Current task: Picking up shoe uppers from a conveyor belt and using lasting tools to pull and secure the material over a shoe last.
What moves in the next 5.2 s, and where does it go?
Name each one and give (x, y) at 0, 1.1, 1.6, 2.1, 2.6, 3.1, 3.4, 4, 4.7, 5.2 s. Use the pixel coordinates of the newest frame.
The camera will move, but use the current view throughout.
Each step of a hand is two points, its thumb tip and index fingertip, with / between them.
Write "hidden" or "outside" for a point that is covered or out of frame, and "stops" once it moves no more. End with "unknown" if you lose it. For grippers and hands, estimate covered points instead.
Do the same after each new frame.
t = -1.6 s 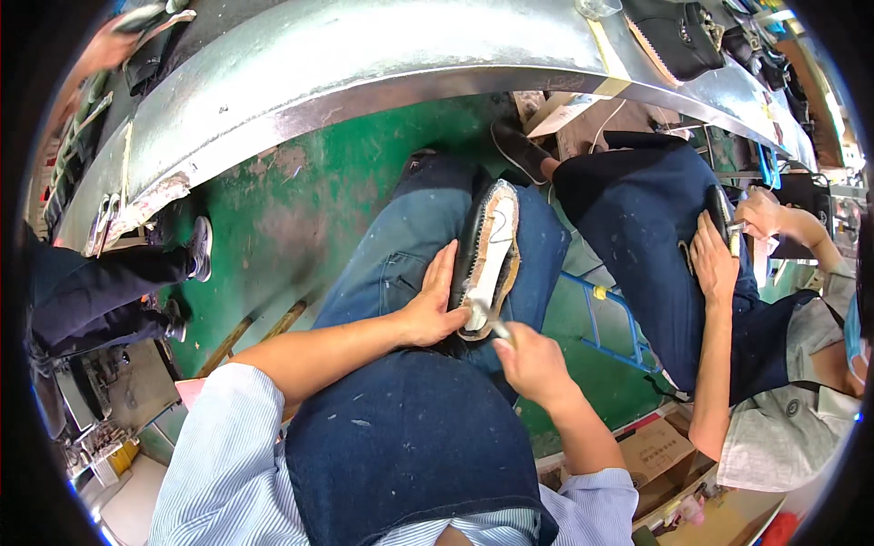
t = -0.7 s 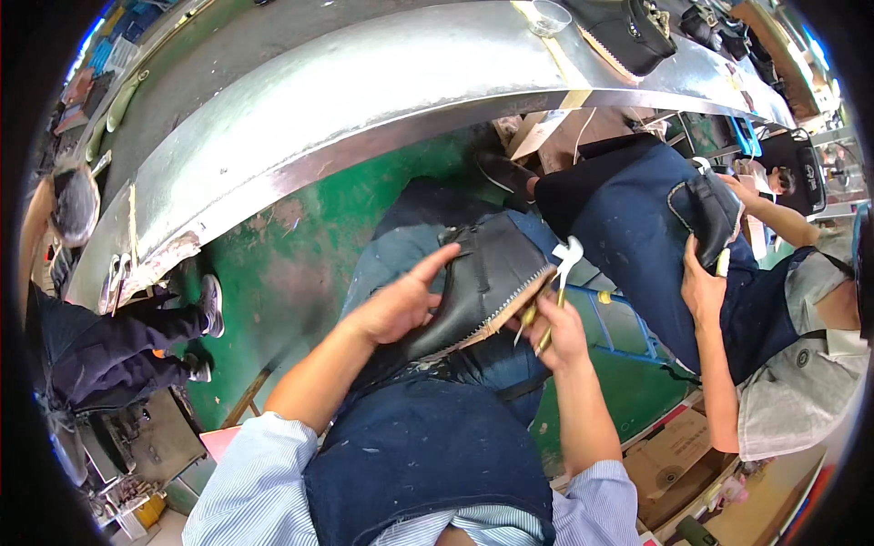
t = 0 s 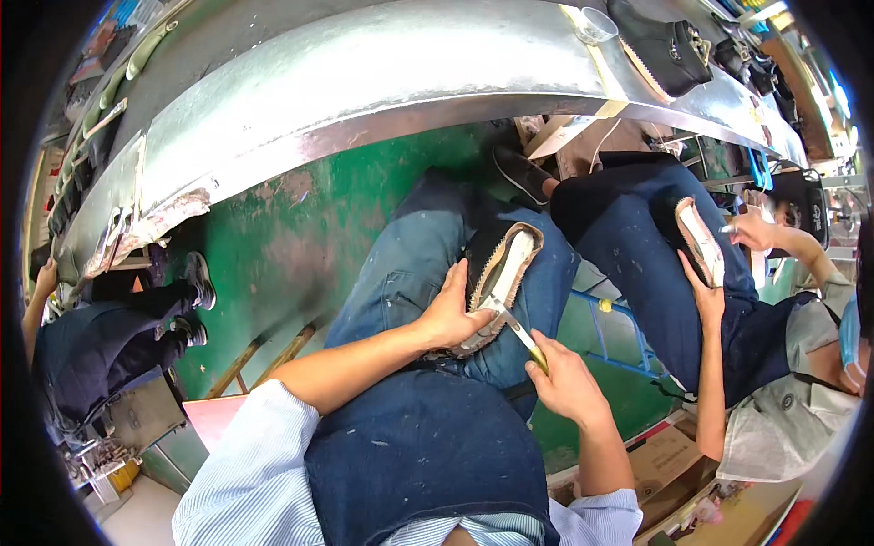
black leather ankle boot on a last: (494, 280) (501, 271) (498, 271) (497, 273) (491, 277) (496, 279) (500, 280) (498, 261) (490, 281) (512, 288)
yellow-handled lasting pliers: (519, 332) (505, 315) (519, 276) (534, 282) (528, 239) (522, 271) (512, 307) (515, 364) (495, 364) (495, 364)
left hand: (492, 313)/(461, 259) (471, 257)/(471, 253) (479, 271)/(472, 245) (489, 288)/(500, 253) (488, 289)/(503, 255) (482, 319)/(504, 289) (478, 309)/(460, 267) (503, 272)/(472, 245) (479, 324)/(483, 242) (473, 318)/(488, 242)
right hand: (532, 363)/(537, 332) (508, 345)/(513, 330) (537, 303)/(544, 279) (540, 321)/(538, 313) (540, 264)/(546, 270) (534, 293)/(542, 304) (520, 326)/(529, 328) (523, 381)/(537, 361) (489, 342)/(522, 273) (509, 349)/(545, 278)

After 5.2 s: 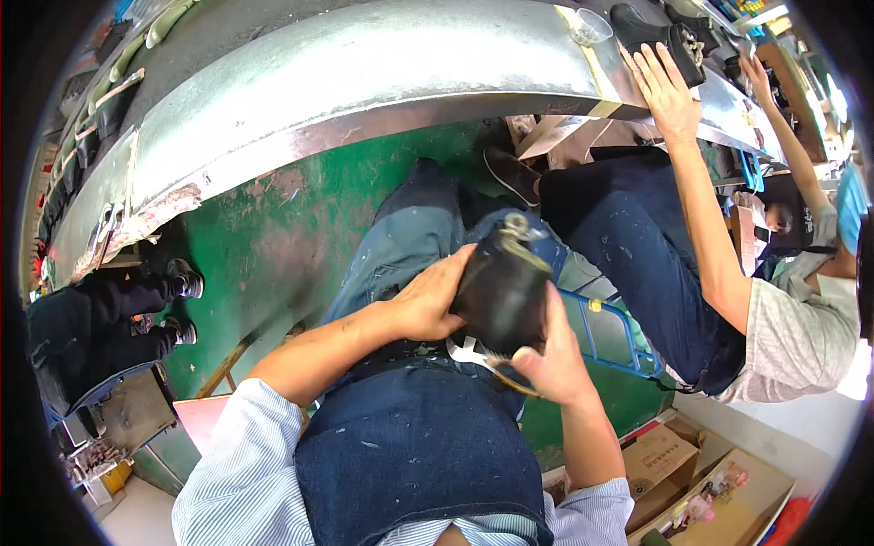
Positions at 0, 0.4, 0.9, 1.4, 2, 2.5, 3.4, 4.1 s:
black leather ankle boot on a last: (501, 287) (459, 268) (447, 267) (453, 277) (463, 276) (460, 278) (458, 275) outside
yellow-handled lasting pliers: (485, 363) hidden hidden hidden (500, 361) (527, 344) (625, 424) (509, 307)
left hand: (462, 316)/(477, 241) (437, 206)/(465, 217) (450, 224)/(445, 218) (465, 233)/(449, 231) (471, 224)/(449, 228) (472, 229)/(457, 235) (468, 221)/(449, 230) outside
right hand: (498, 348)/(534, 277) (452, 368)/(505, 280) (480, 332)/(488, 312) (482, 330)/(492, 320) (511, 397)/(521, 360) (536, 393)/(531, 366) (609, 455)/(605, 434) (503, 330)/(508, 329)

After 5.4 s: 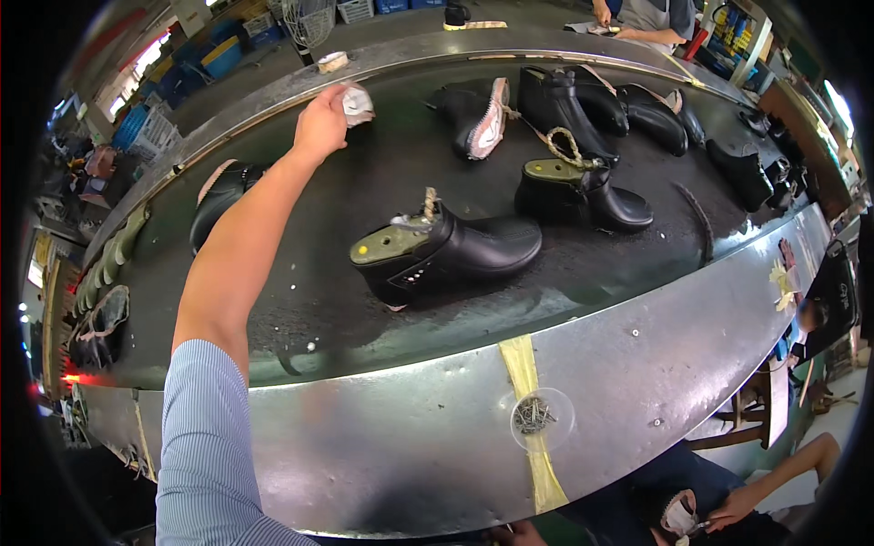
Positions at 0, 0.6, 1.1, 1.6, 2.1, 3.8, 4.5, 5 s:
yellow-handled lasting pliers: hidden hidden (475, 536) outside outside outside outside (537, 538)
black boot upper with white insole: (471, 116) (477, 117) (203, 309) (215, 391) outside outside outside outside
black boot upper with white insole: (354, 105) (411, 100) (155, 317) (143, 408) (159, 432) stops
left hand: (347, 109)/(352, 97) (463, 122)/(423, 125) (128, 377)/(144, 354) (205, 441)/(171, 400) outside outside outside outside
right hand: (496, 521)/(488, 529) (489, 527)/(486, 528) outside outside outside outside outside outside

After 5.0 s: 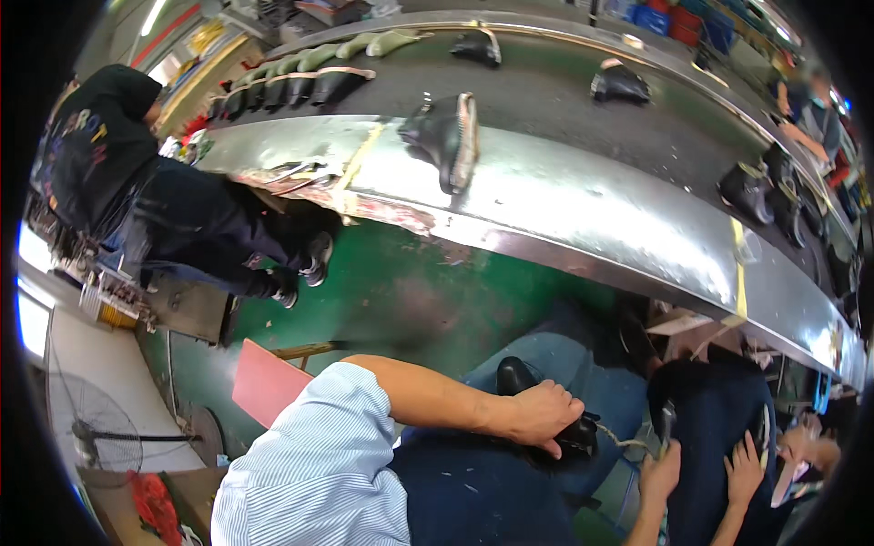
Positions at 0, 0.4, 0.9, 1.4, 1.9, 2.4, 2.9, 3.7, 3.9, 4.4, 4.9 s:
yellow-handled lasting pliers: (666, 427) (662, 426) (629, 410) (598, 430) (600, 426) (625, 412) (631, 432) (606, 480) (606, 468) (612, 443) (619, 447)
black boot upper with white insole: (549, 412) (600, 442) (582, 415) (572, 415) (575, 416) (580, 416) (586, 423) (591, 434) (591, 437) (591, 430) (596, 435)
left hand: (554, 449)/(564, 408) (626, 423)/(618, 391) (596, 408)/(621, 377) (587, 392)/(608, 366) (594, 388)/(610, 368) (593, 395)/(616, 367) (559, 428)/(587, 394) (612, 388)/(606, 408) (596, 405)/(602, 407) (593, 398)/(597, 410) (596, 407)/(600, 406)
right hand: (653, 453)/(670, 441) (633, 442)/(627, 432) (597, 431)/(605, 420) (581, 452)/(578, 448) (595, 452)/(605, 443) (607, 430)/(609, 428) (599, 441)/(609, 430) (596, 498)/(596, 486) (598, 494)/(589, 478) (599, 467)/(597, 462) (608, 469)/(609, 461)

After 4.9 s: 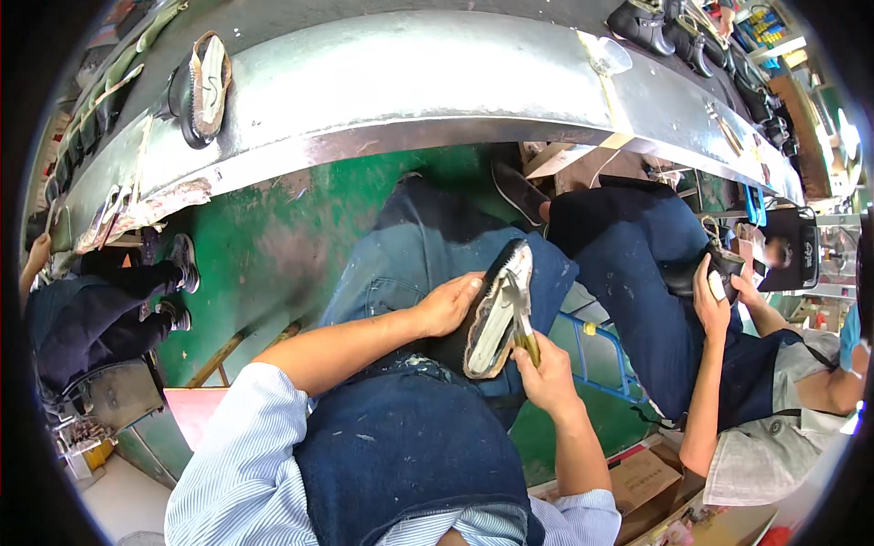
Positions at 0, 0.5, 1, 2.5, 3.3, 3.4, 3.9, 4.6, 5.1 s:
yellow-handled lasting pliers: (522, 317) (538, 360) (537, 357) (523, 303) (539, 330) (542, 326) (510, 295) (504, 352) (528, 349)
black boot upper with white insole: (494, 310) (503, 314) (503, 316) (488, 301) stops
left hand: (476, 281)/(485, 276) (482, 299)/(484, 279) (484, 303)/(484, 281) (486, 300)/(475, 246) (487, 293)/(501, 262) (489, 298)/(503, 262) (491, 296)/(465, 252) (488, 298)/(477, 272) (473, 329)/(460, 271)
right hand: (521, 346)/(519, 336) (550, 398)/(553, 359) (554, 398)/(559, 356) (533, 345)/(526, 328) (541, 356)/(530, 359) (543, 349)/(532, 356) (512, 317)/(521, 321) (522, 373)/(528, 360) (528, 376)/(523, 378)

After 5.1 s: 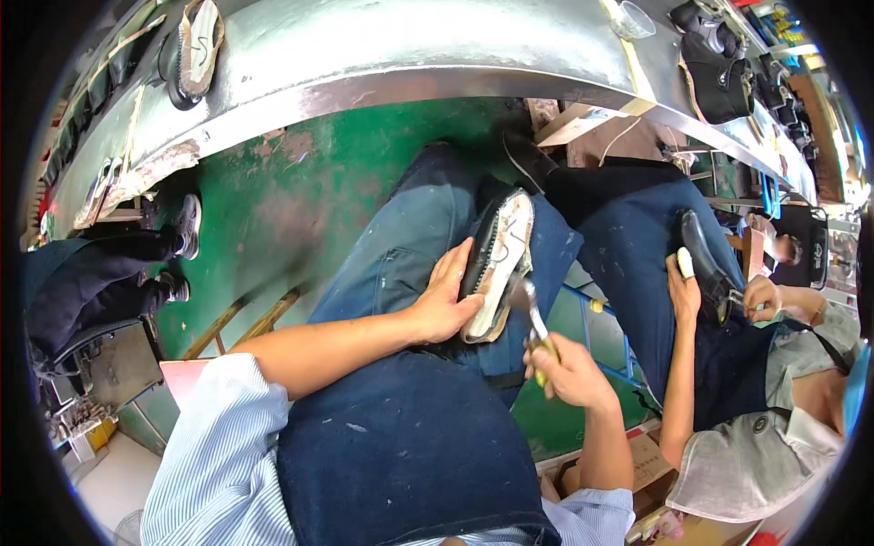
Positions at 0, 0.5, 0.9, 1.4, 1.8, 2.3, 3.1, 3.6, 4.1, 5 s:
yellow-handled lasting pliers: (535, 325) (497, 309) (543, 303) (531, 274) (522, 291) (561, 231) (564, 262) (512, 324) (502, 307) (529, 283)
left hand: (478, 300)/(466, 237) (473, 317)/(466, 236) (506, 252)/(496, 219) (501, 227)/(507, 217) (517, 227)/(519, 226) (530, 248)/(523, 234) (474, 321)/(461, 249) (475, 318)/(451, 249) (457, 251)/(463, 252) (480, 287)/(498, 250)
right hand: (533, 353)/(528, 355) (502, 335)/(512, 324) (535, 331)/(528, 324) (527, 297)/(514, 303) (524, 315)/(501, 313) (560, 262)/(557, 273) (567, 261)/(542, 261) (522, 359)/(530, 323) (514, 338)/(521, 326) (531, 314)/(537, 302)

